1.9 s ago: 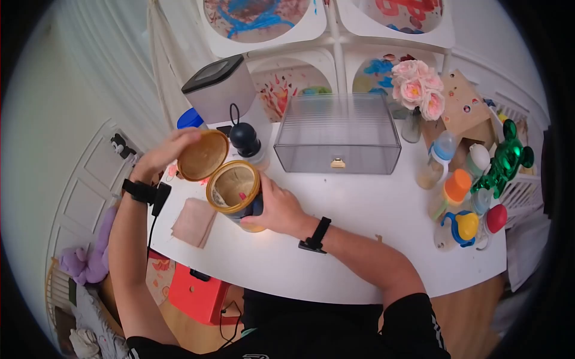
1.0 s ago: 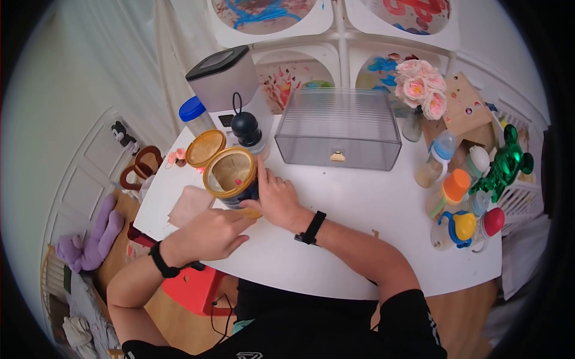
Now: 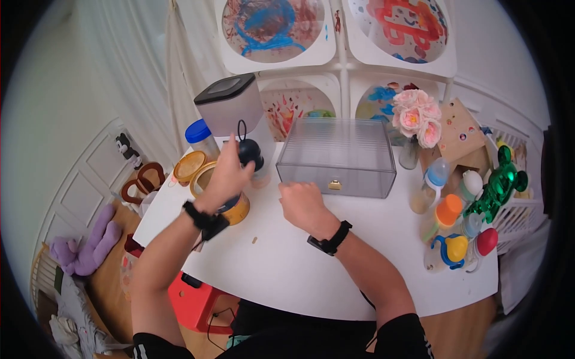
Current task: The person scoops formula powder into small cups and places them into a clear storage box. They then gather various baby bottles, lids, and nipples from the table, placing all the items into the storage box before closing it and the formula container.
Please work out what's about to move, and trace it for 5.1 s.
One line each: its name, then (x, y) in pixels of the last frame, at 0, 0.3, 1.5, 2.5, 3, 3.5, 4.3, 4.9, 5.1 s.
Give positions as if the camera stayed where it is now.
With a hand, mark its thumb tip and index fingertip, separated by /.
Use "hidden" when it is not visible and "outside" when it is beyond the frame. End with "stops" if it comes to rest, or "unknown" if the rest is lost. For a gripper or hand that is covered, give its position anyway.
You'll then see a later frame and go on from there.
black domed cap with loop: (249, 151) (249, 151) (329, 209) (325, 200) stops
black stackable powder cup: (256, 164) (252, 164) (331, 230) hidden hidden (328, 217) hidden hidden hidden
gray stackable powder cup: (260, 175) (258, 174) (331, 239) hidden hidden (329, 229) hidden hidden hidden
pink stackable powder cup: (261, 182) (261, 182) (330, 244) (329, 238) stops
left hand: (252, 164)/(238, 139) (258, 149)/(239, 134) (333, 229)/(330, 185) (333, 230)/(339, 210) (331, 231)/(338, 211) (332, 232)/(345, 195) (333, 230)/(345, 200) stops
right hand: (285, 201)/(286, 197) (292, 199)/(290, 195) (344, 194)/(340, 186) (311, 211)/(329, 188) (314, 216)/(320, 192) (329, 228)/(329, 176) (317, 223)/(328, 172) (324, 221)/(326, 184) (318, 219)/(330, 179)

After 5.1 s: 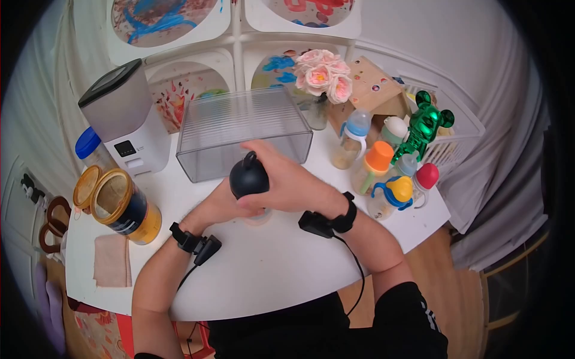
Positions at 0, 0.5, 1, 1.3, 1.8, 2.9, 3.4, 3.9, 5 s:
black domed cap with loop: (249, 179) (249, 179) (255, 122) (240, 115) stops
left hand: (264, 215)/(265, 177) (261, 214)/(264, 178) (263, 214)/(265, 181) (264, 214)/(265, 180) (264, 214)/(265, 181) (257, 226)/(265, 183) (259, 222)/(263, 198) (259, 220)/(261, 196) (253, 225)/(262, 194)
right hand: (245, 203)/(245, 153) (251, 202)/(238, 157) (247, 126)/(264, 106) (225, 111)/(248, 105) (224, 97)/(256, 103) (236, 201)/(249, 170) (234, 198)/(250, 173) (234, 198)/(246, 174) (237, 206)/(237, 162)

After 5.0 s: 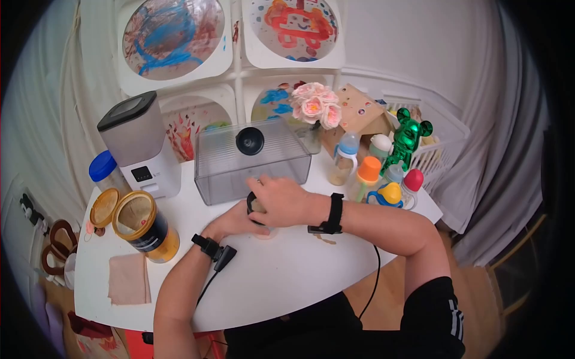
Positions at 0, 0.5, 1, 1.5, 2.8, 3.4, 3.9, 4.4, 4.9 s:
black stackable powder cup: (258, 208) (259, 207) (258, 207) (287, 185) (318, 191) stops
gray stackable powder cup: hidden (265, 226) (264, 221) (264, 216) (261, 215) (258, 190) (258, 192) (261, 193) (266, 192)
left hand: (268, 235)/(274, 209) (267, 237)/(272, 207) (270, 236)/(275, 208) (268, 236)/(272, 211) (266, 247)/(274, 215) (277, 214)/(271, 193) (278, 215)/(274, 195) (279, 214)/(276, 191) (283, 214)/(273, 181)
right hand: (254, 219)/(251, 182) (258, 221)/(247, 185) (260, 214)/(250, 186) (294, 192)/(276, 163) (255, 226)/(266, 200) (251, 195)/(269, 180) (252, 197)/(268, 184) (259, 203)/(255, 166) (262, 206)/(263, 163)

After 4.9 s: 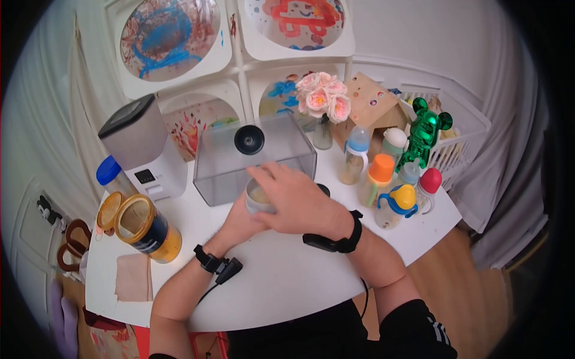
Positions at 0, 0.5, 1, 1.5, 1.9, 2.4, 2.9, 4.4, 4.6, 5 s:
gray stackable powder cup: (260, 197) (261, 200) (263, 208) (262, 209) (261, 208) (266, 201) (267, 201) (267, 200) (265, 200) (262, 201)
pink stackable powder cup: hidden hidden (258, 229) (127, 235) (112, 211) (124, 207) (127, 194) (231, 221) (241, 219) (243, 219)
left hand: (280, 220)/(271, 183) (277, 233)/(273, 188) (260, 252)/(268, 215) (139, 249)/(121, 220) (123, 221)/(114, 199) (128, 221)/(119, 190) (133, 205)/(125, 174) (242, 237)/(228, 211) (251, 233)/(236, 209) (251, 233)/(229, 201)
right hand: (254, 213)/(253, 167) (261, 216)/(251, 174) (275, 219)/(247, 180) (269, 219)/(248, 185) (267, 218)/(248, 182) (271, 211)/(257, 168) (271, 211)/(257, 168) (273, 212)/(263, 183) (274, 210)/(258, 176) (267, 212)/(250, 175)

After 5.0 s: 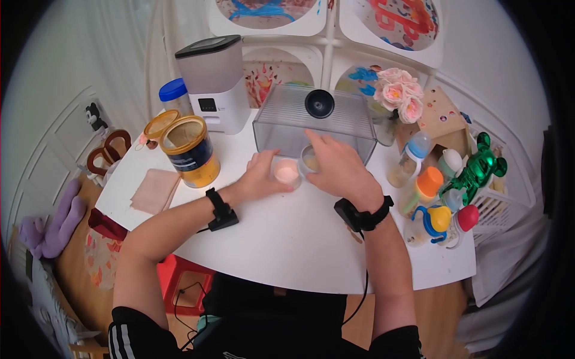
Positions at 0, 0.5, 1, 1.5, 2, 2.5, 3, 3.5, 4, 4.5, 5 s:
black stackable powder cup: (365, 180) (365, 180) (365, 180) (365, 180) (365, 180) (365, 180) (365, 180) (365, 180) (365, 180) (365, 180) (354, 186)
gray stackable powder cup: (311, 161) (271, 167) (165, 122) (177, 123) (187, 117) (189, 115) (187, 109) (184, 103) (237, 163) (257, 170) (258, 170)
left hand: (287, 190)/(279, 152) (277, 187)/(271, 148) (170, 135)/(169, 114) (174, 137)/(176, 114) (181, 122)/(192, 95) (188, 122)/(192, 100) (186, 117)/(191, 96) (181, 112)/(183, 88) (238, 180)/(241, 152) (259, 184)/(252, 160) (255, 173)/(251, 137)
right hand: (311, 173)/(310, 133) (270, 188)/(283, 130) (287, 164)/(293, 138) (293, 160)/(306, 153) (294, 160)/(308, 156) (295, 161)/(306, 157) (295, 162)/(307, 158) (297, 161)/(307, 157) (336, 150)/(346, 146) (351, 168)/(363, 158) (353, 179)/(359, 173)

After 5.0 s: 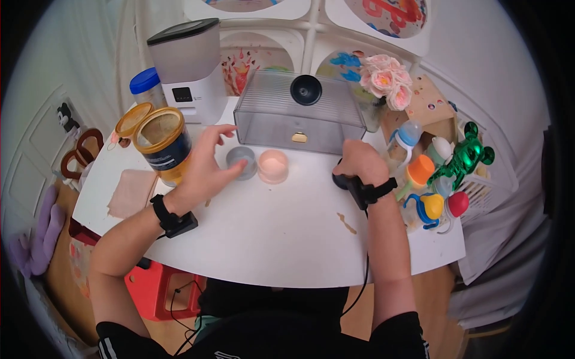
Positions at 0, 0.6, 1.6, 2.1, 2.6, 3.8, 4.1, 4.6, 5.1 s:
black stackable powder cup: (344, 176) (271, 209) (141, 113) (155, 109) (168, 103) (170, 115) (238, 194) (258, 200) (260, 193)
left hand: (241, 168)/(235, 128) (293, 212)/(282, 160) (152, 128)/(144, 100) (159, 120)/(157, 93) (173, 112)/(168, 90) (166, 136)/(169, 97) (226, 212)/(225, 174) (246, 214)/(240, 182) (246, 206)/(235, 191)
right hand: (343, 169)/(348, 162) (271, 188)/(275, 155) (288, 163)/(299, 152) (290, 165)/(300, 151) (291, 161)/(299, 154) (296, 165)/(305, 155) (283, 193)/(290, 183) (291, 195)/(297, 185) (287, 201)/(291, 187)

